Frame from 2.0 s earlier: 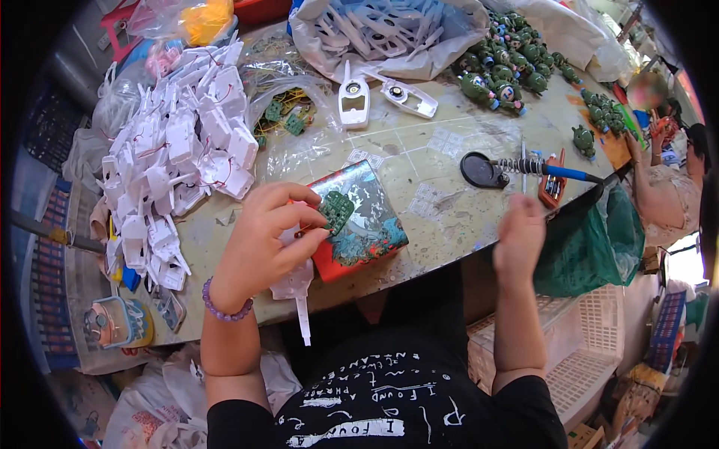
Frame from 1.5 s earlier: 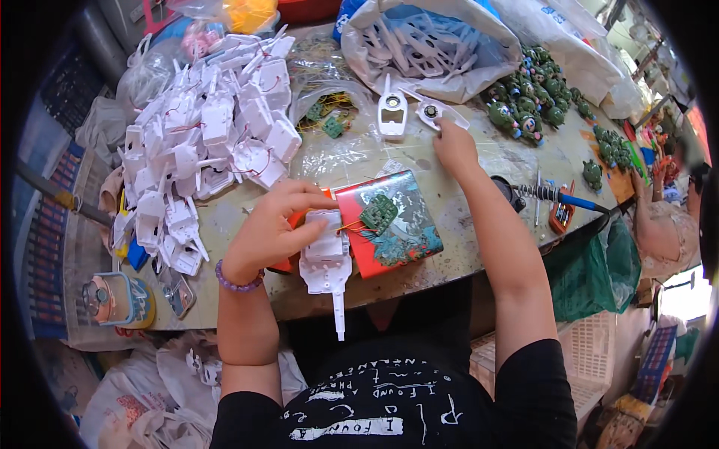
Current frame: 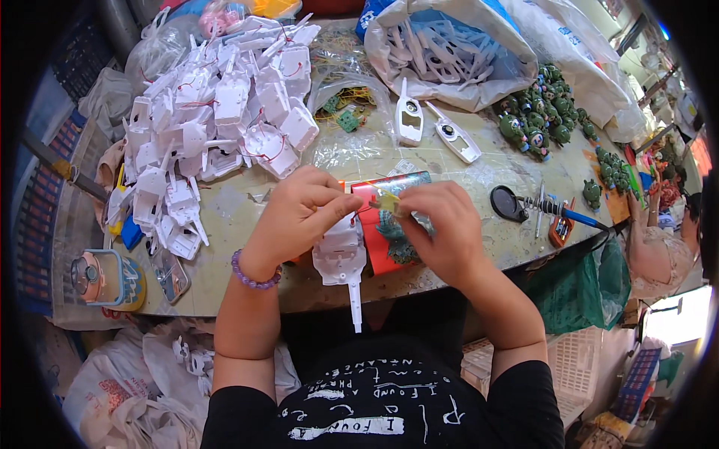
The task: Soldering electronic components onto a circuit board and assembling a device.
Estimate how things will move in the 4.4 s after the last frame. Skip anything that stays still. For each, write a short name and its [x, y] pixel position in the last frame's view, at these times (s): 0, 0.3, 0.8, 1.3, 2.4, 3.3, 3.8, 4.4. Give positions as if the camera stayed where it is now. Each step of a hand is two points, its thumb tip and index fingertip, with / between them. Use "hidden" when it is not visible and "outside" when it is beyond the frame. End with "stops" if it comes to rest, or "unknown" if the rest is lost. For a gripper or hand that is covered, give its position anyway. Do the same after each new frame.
white toy front shell with speaker: [456, 138] [456, 138] [449, 129] [443, 121] [407, 237] stops
green circuit board with yellow wires: [388, 203] [366, 224] [352, 188] [312, 187] hidden hidden hidden hidden
left hand: [355, 206]/[346, 205] [351, 187]/[359, 187] [311, 163]/[320, 155] [286, 149]/[297, 141] [365, 222]/[374, 210] [378, 226]/[382, 219] [377, 222]/[377, 216] [384, 237]/[388, 230]
right hand: [402, 216]/[405, 204] [391, 258]/[381, 242] [436, 146]/[439, 124] [458, 145]/[459, 136] [434, 231]/[430, 224] [565, 205]/[567, 205] [581, 208]/[574, 207] [592, 214]/[585, 211]

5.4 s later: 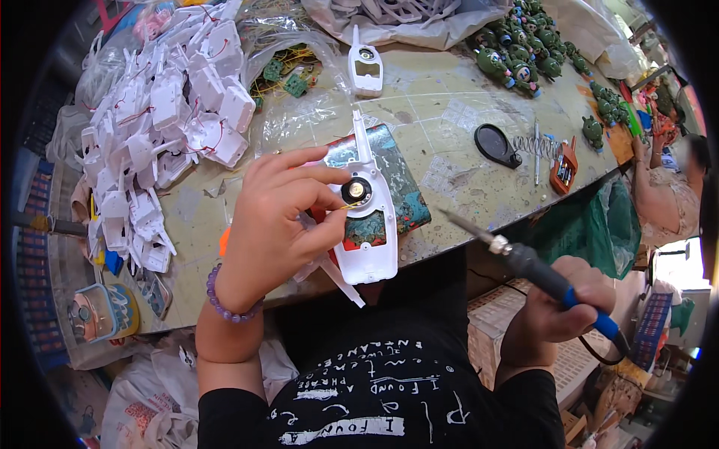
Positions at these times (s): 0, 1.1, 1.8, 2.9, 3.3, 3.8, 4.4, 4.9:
blue-handled soldering iron: [539, 273] [456, 273] [447, 260] [515, 264] [500, 261] [478, 263] [471, 261] [469, 260]
right hand: [585, 324]/[578, 287] [469, 333]/[493, 291] [444, 304]/[473, 280] [544, 305]/[546, 273] [524, 320]/[530, 278] [463, 303]/[493, 280] [459, 296]/[487, 275] [459, 299]/[483, 278]

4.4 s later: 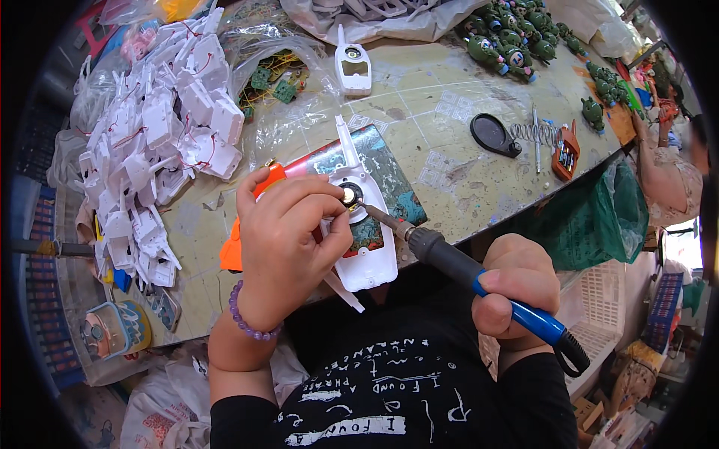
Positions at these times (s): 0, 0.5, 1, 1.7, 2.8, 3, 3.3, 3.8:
white toy front shell with speaker: [361, 218] [361, 218] [361, 218] [361, 218] [329, 246] [263, 199] [268, 224] [279, 234]
white toy back shell with antenna: [333, 278] [333, 278] [333, 278] [333, 278] [284, 250] [296, 255] [305, 261] [297, 260]
blue-handled soldering iron: [461, 267] [458, 267] [550, 226] [566, 134] [564, 147] stops
left hand: [336, 214]/[333, 214] [339, 214]/[333, 215] [338, 213]/[334, 216] [332, 213]/[328, 213] [286, 235]/[274, 193] [285, 255]/[264, 231] [282, 273]/[266, 256] [327, 286]/[357, 299]
right hand: [456, 299]/[483, 278] [456, 303]/[479, 281] [583, 271]/[581, 247] [570, 123]/[569, 125] [372, 163]/[345, 150] [357, 200]/[345, 180] [352, 231]/[341, 213] [336, 291]/[323, 260]

